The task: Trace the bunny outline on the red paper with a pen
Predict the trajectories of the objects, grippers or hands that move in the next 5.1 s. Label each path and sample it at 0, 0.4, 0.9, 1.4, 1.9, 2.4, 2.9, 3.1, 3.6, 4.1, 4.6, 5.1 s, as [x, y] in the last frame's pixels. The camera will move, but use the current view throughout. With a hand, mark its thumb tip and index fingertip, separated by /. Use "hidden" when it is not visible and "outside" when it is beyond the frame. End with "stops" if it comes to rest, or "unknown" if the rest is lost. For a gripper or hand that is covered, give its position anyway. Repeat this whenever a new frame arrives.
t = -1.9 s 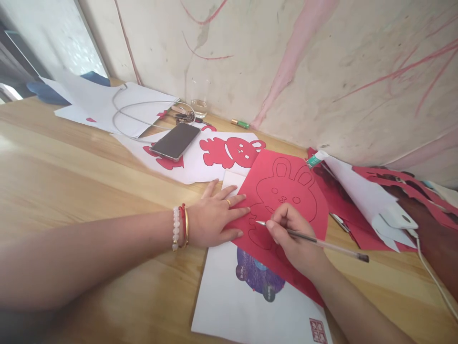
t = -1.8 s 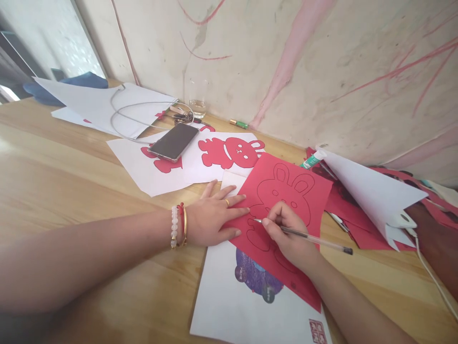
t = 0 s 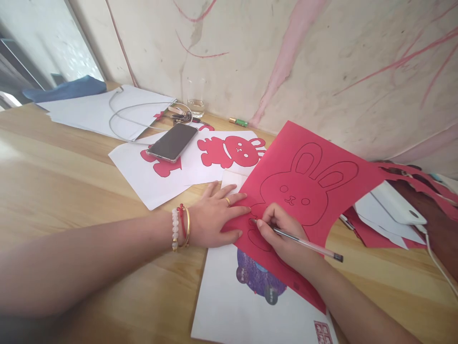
clear ballpoint pen: [298, 240] [298, 240] [298, 239] [298, 240] [299, 240] [299, 239] [300, 240] [300, 240] [301, 240] [301, 239] [311, 228] [314, 250]
red paper sheet with bunny outline: [290, 208] [288, 209] [285, 211] [283, 214] [283, 212] [287, 210] [289, 209] [286, 210] [284, 212] [282, 215] [281, 218] [294, 253]
right hand: [258, 221]/[269, 229] [258, 221]/[269, 229] [258, 222]/[268, 230] [257, 222]/[268, 230] [257, 222]/[268, 230] [258, 222]/[269, 231] [258, 223]/[270, 231] [258, 224]/[270, 231] [258, 224]/[270, 232] [260, 224]/[271, 232] [271, 213]/[282, 223] [271, 225]/[283, 240]

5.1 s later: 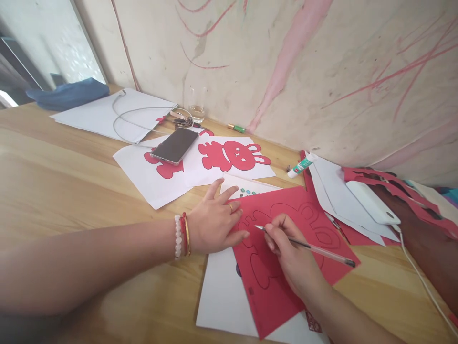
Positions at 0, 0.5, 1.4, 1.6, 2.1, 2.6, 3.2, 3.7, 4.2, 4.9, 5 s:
clear ballpoint pen: [305, 245] [295, 228] [290, 231] [290, 230] [291, 230] stops
left hand: [249, 234]/[239, 221] [246, 238]/[247, 210] stops
right hand: [268, 223]/[278, 237] [259, 215]/[270, 222] [255, 216]/[265, 223] [255, 217]/[265, 223] stops

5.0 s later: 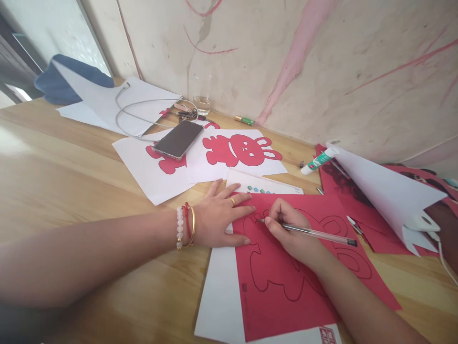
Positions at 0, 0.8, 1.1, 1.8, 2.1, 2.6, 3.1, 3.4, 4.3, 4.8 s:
clear ballpoint pen: [307, 231] [308, 231] [309, 231] [318, 239] [320, 222] [309, 235] stops
red paper sheet with bunny outline: [302, 258] [302, 259] [302, 259] [295, 244] [298, 228] [297, 227] [299, 225] [297, 225] [305, 222] [305, 221]
right hand: [266, 219]/[277, 225] [267, 220]/[277, 225] [267, 219]/[277, 224] [276, 216]/[285, 223] [279, 210]/[289, 216] [267, 218]/[280, 226] stops

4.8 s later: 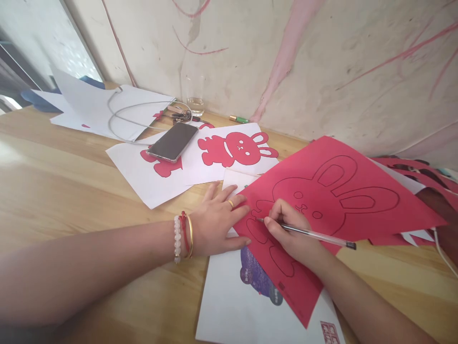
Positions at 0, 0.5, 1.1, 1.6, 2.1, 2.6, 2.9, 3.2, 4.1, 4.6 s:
clear ballpoint pen: [306, 232] [306, 232] [307, 232] [307, 232] [312, 231] [325, 246] [324, 223] [315, 203] [314, 242] [312, 242]
red paper sheet with bunny outline: [303, 218] [302, 218] [300, 221] [296, 223] [305, 218] [296, 209] [282, 196] [269, 196] [268, 205] [267, 206]
left hand: [250, 241]/[248, 214] [250, 241]/[248, 214] [250, 240]/[249, 213] [250, 241]/[249, 214] [250, 240]/[249, 213] [250, 241]/[242, 221] [246, 240]/[238, 234] [244, 243]/[243, 231] [246, 243]/[254, 221] [247, 242]/[254, 220]
right hand: [266, 218]/[278, 226] [266, 218]/[278, 225] [266, 219]/[278, 225] [266, 219]/[278, 226] [269, 217]/[281, 225] [279, 220]/[293, 234] [282, 214]/[295, 220] [278, 202]/[291, 206] [270, 224]/[283, 232] [268, 225]/[282, 233]

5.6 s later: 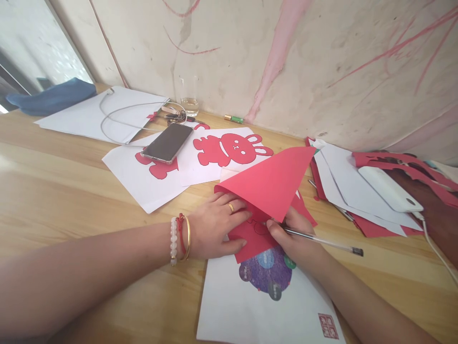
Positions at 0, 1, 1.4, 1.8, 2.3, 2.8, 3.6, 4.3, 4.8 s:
clear ballpoint pen: [311, 237] [309, 237] [310, 237] [310, 237] [319, 230] [315, 228] [308, 237] stops
left hand: [244, 241]/[252, 218] [243, 242]/[251, 219] [243, 241]/[253, 219] [244, 242]/[251, 218] [243, 242]/[250, 218] [246, 241]/[250, 205] [247, 241]/[253, 198] [247, 241]/[255, 197] [249, 238]/[254, 192]
right hand: [267, 222]/[271, 223] [267, 222]/[279, 230] [266, 223]/[275, 226] [267, 222]/[280, 230] [275, 214]/[288, 222] [271, 216]/[283, 223] [266, 221]/[278, 228] stops

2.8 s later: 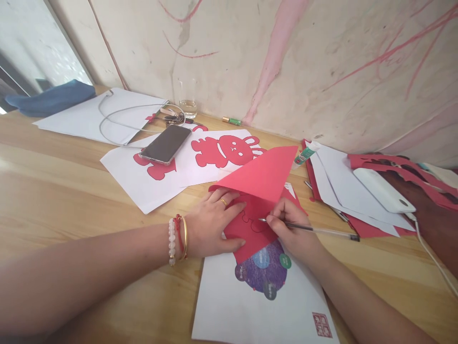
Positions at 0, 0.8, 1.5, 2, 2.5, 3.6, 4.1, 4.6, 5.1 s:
clear ballpoint pen: [309, 228] [302, 237] stops
left hand: [243, 241]/[247, 206] [244, 242]/[249, 199] [243, 242]/[252, 198] [245, 239]/[251, 193] [245, 239]/[243, 195] [245, 240]/[245, 196] [245, 240]/[245, 195] [244, 240]/[243, 195] [245, 239]/[248, 201]
right hand: [267, 217]/[279, 223] [262, 222]/[274, 228] [262, 221]/[274, 228] [262, 222]/[274, 229] [264, 220]/[275, 229] [261, 224]/[274, 230] stops

